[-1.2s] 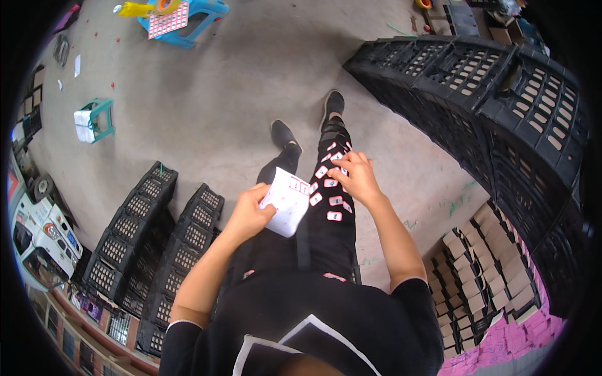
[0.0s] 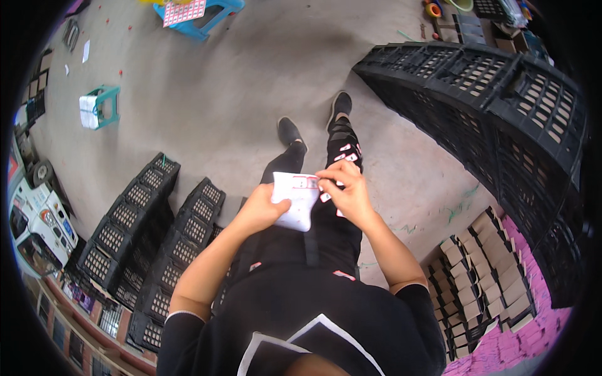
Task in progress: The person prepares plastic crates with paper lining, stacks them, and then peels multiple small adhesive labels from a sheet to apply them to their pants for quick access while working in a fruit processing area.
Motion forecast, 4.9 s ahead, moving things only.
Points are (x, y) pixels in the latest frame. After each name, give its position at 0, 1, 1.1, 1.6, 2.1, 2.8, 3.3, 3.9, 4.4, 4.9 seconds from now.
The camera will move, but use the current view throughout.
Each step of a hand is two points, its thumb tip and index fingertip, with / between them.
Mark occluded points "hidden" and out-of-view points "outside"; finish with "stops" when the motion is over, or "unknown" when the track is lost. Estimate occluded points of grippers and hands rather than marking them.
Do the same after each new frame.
white label backing sheet: (295, 200) (286, 190) (289, 187) (292, 174) (299, 183) (387, 189) (276, 141) hidden hidden hidden
small red-bordered label: hidden (300, 177) (302, 171) (294, 162) (298, 171) (331, 171) hidden hidden hidden hidden
left hand: (287, 202)/(290, 196) (279, 194)/(282, 188) (281, 192)/(284, 188) (270, 171)/(263, 152) (292, 177)/(291, 171) (330, 170)/(329, 172) (273, 111)/(290, 92) unknown
right hand: (321, 183)/(319, 175) (339, 150)/(341, 147) (336, 154)/(339, 149) (298, 176)/(296, 161) (301, 183)/(296, 179) (408, 191)/(404, 180) (300, 137)/(301, 123) unknown

